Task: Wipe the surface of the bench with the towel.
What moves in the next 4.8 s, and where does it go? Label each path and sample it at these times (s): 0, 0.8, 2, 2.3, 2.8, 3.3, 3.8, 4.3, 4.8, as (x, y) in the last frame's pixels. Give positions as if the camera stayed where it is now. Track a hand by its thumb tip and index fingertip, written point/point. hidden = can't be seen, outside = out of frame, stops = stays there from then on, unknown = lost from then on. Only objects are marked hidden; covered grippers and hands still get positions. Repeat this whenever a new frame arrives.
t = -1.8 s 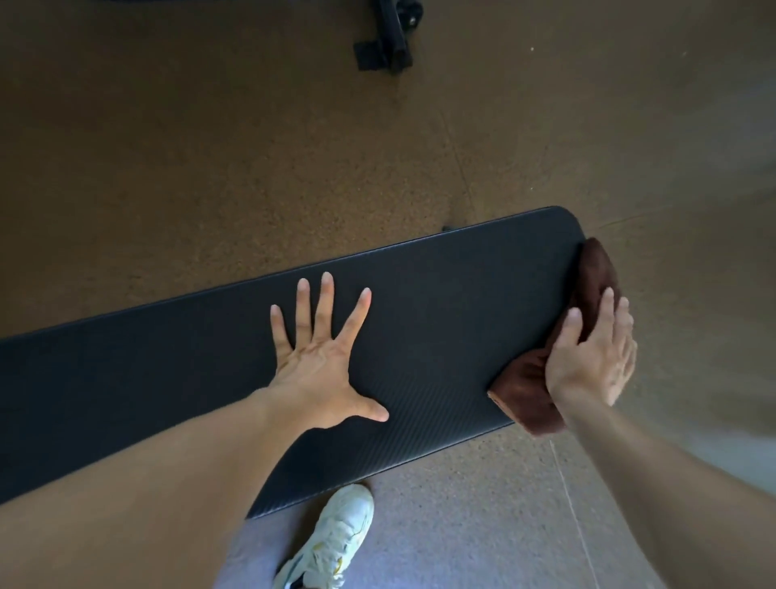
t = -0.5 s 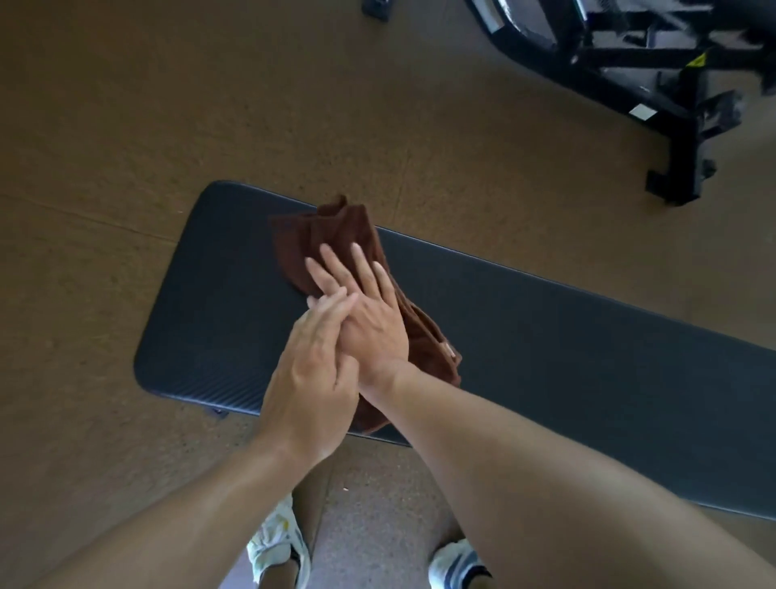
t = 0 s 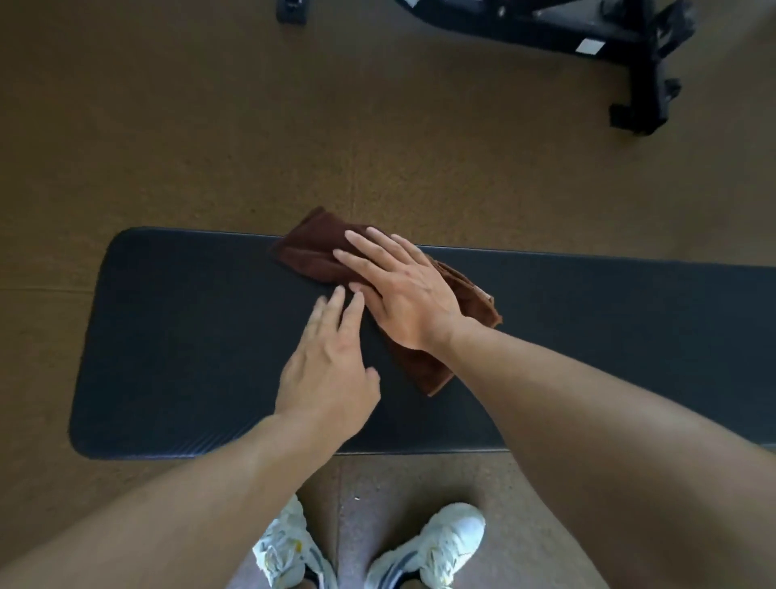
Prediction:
brown towel: (390, 291) (664, 369) (121, 351) (173, 377) (495, 325) (498, 317) (161, 360) (249, 380) (577, 329)
left hand: (377, 358)/(356, 276) (464, 391)/(438, 290) outside (53, 384)/(57, 325) (248, 406)/(151, 315) (252, 411)/(158, 314) (26, 545)/outside (206, 444)/(154, 399) (378, 421)/(342, 365)
right hand: (358, 282)/(342, 251) (633, 353)/(657, 327) (62, 356)/(69, 324) (115, 399)/(109, 361) (487, 292)/(508, 265) (482, 272)/(520, 255) (105, 366)/(101, 319) (224, 405)/(195, 377) (559, 305)/(570, 272)

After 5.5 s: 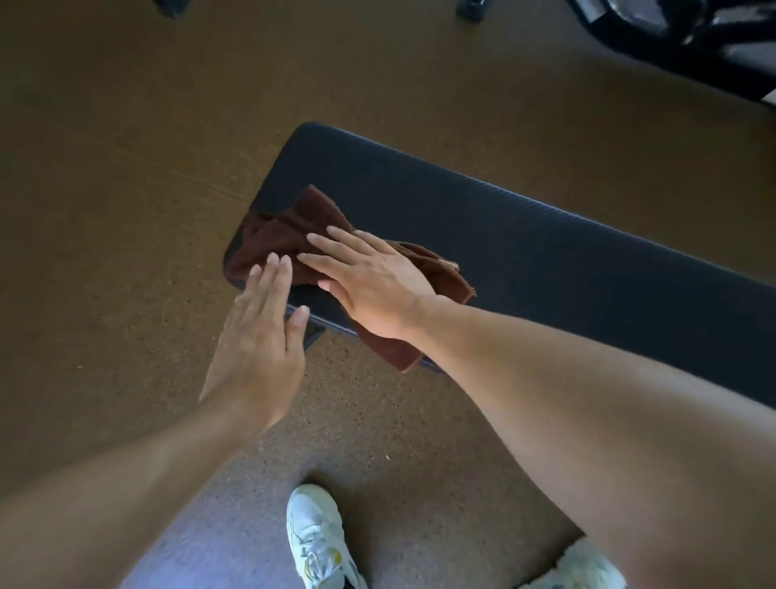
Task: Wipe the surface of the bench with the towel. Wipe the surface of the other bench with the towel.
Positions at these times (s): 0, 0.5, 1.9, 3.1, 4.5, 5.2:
brown towel: (349, 270) (677, 341) outside outside hidden hidden
left hand: (303, 303)/(280, 251) (585, 324)/(568, 271) outside (238, 511)/(360, 504) unknown
right hand: (324, 279)/(305, 249) (637, 309)/(645, 277) outside outside/(236, 549) unknown

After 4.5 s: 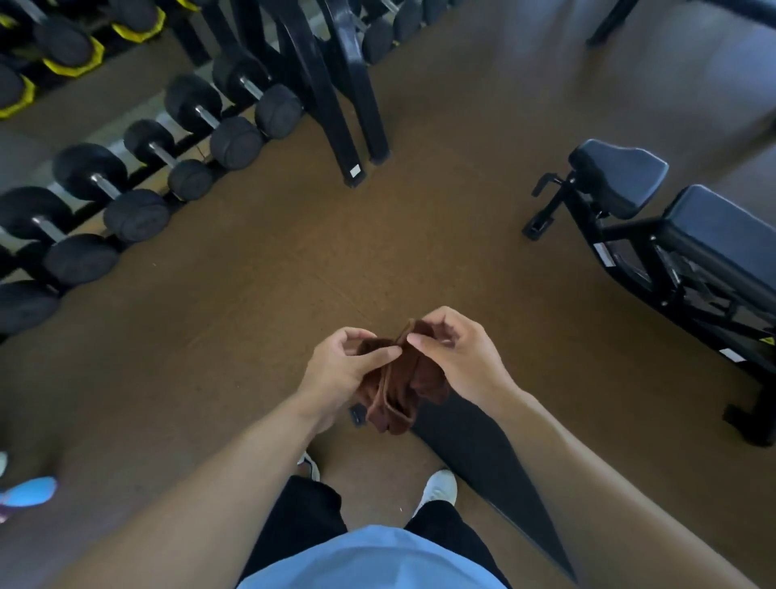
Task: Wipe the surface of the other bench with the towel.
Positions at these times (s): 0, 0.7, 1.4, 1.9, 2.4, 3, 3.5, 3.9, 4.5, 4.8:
brown towel: (400, 379) (201, 256) (287, 200) (391, 115) (449, 109) (545, 78) (626, 76) (649, 72) (645, 129) (626, 148)
left hand: (403, 351)/(382, 340) (195, 215)/(210, 227) (285, 168)/(282, 172) (393, 92)/(391, 101) (447, 62)/(448, 72) (547, 74)/(552, 103) (623, 92)/(625, 113) (652, 69)/(655, 96) (663, 109)/(661, 128) (631, 141)/(632, 145)
right hand: (412, 338)/(414, 337) (198, 237)/(195, 229) (305, 221)/(315, 215) (385, 130)/(415, 102) (474, 83)/(480, 98) (587, 47)/(581, 54) (660, 35)/(658, 38) (665, 50)/(662, 53) (666, 134)/(652, 142) (652, 149)/(636, 157)

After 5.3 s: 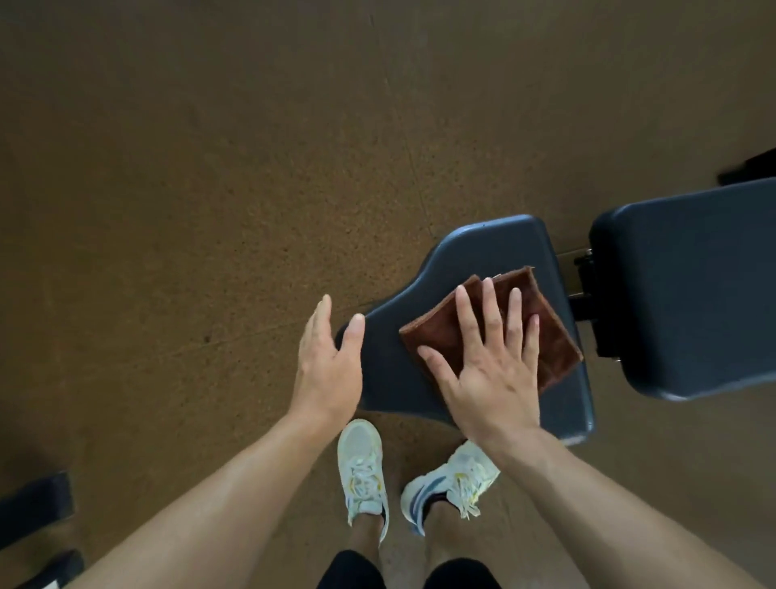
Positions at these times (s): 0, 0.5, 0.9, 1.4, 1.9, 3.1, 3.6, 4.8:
brown towel: (490, 338) (447, 286) (393, 302) (548, 361) (515, 235) (457, 265) (410, 370) (519, 336)
left hand: (358, 314)/(327, 289) (313, 331)/(311, 336) (304, 307)/(300, 312) (447, 309)/(386, 274) (456, 342)/(385, 273) (323, 364)/(282, 339) (329, 419)/(312, 363) (453, 402)/(388, 281)
right hand: (428, 349)/(461, 292) (384, 307)/(401, 263) (343, 309)/(371, 295) (521, 398)/(535, 347) (516, 207)/(531, 183) (403, 256)/(417, 253) (388, 425)/(369, 389) (474, 351)/(489, 300)

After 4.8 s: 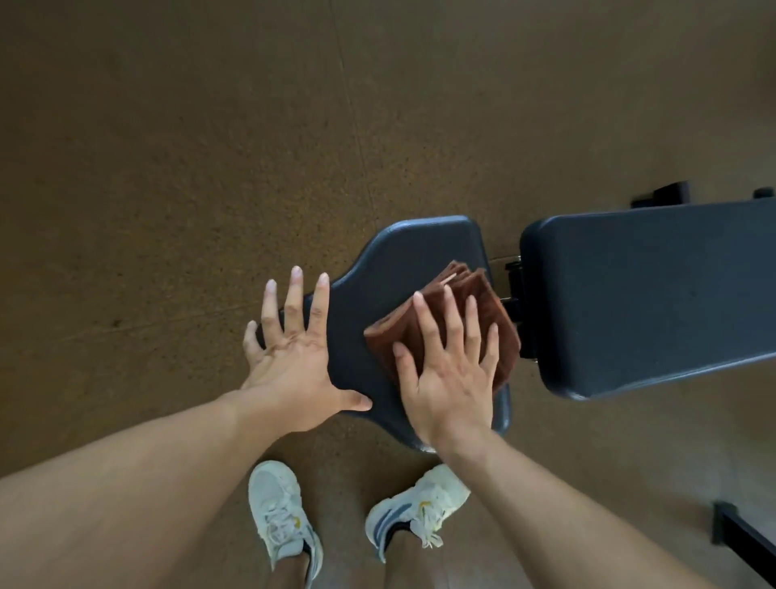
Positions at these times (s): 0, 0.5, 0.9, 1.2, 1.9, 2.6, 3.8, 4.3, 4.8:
brown towel: (445, 334) (389, 251) (294, 315) (319, 364) (531, 422) (587, 242) (602, 348) (616, 261) (669, 226)
left hand: (376, 398)/(316, 270) (371, 400)/(276, 282) (239, 505)/(130, 461) (234, 438)/(189, 356) (508, 315)/(486, 256) (529, 364)/(482, 259) (576, 277)/(524, 247) (586, 263)/(523, 272) (585, 284)/(508, 289)
right hand: (401, 347)/(419, 296) (348, 227)/(371, 228) (219, 344)/(247, 329) (284, 430)/(261, 390) (552, 398)/(547, 383) (537, 253)/(545, 209) (557, 395)/(562, 341) (592, 287)/(586, 247) (649, 218)/(643, 185)

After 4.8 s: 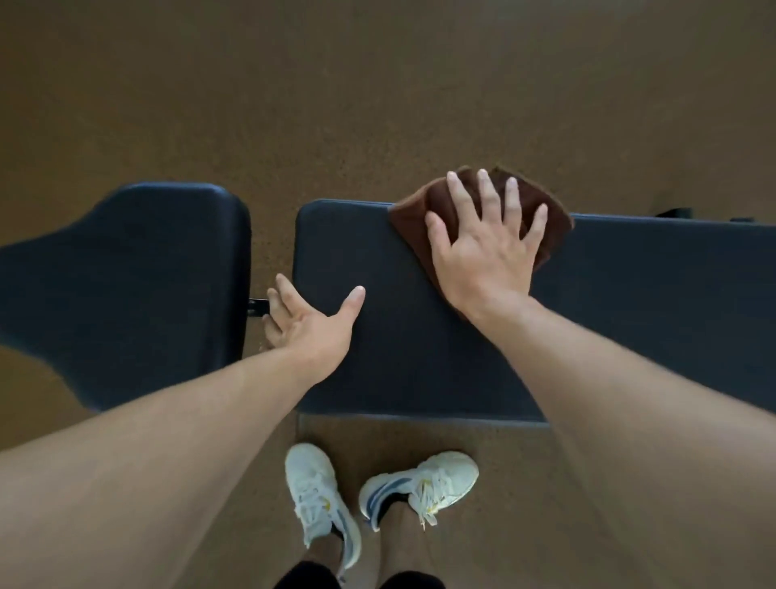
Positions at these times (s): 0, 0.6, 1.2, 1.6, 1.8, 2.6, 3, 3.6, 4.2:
brown towel: (480, 233) (387, 302) (306, 318) (417, 379) (503, 340) (584, 270) (664, 384) (679, 401) (677, 354)
left hand: (355, 284)/(272, 276) (258, 294)/(258, 283) (163, 369)/(200, 347) (304, 308)/(319, 305) (409, 353)/(386, 297) (468, 399)/(425, 297) (573, 410)/(562, 274) (583, 411)/(556, 273) (581, 400)/(565, 286)
right hand: (438, 216)/(458, 179) (341, 325)/(353, 267) (255, 376)/(271, 359) (404, 440)/(381, 391) (455, 354)/(482, 300) (538, 262)/(566, 220) (618, 403)/(644, 357) (639, 438)/(651, 376) (636, 370)/(651, 318)

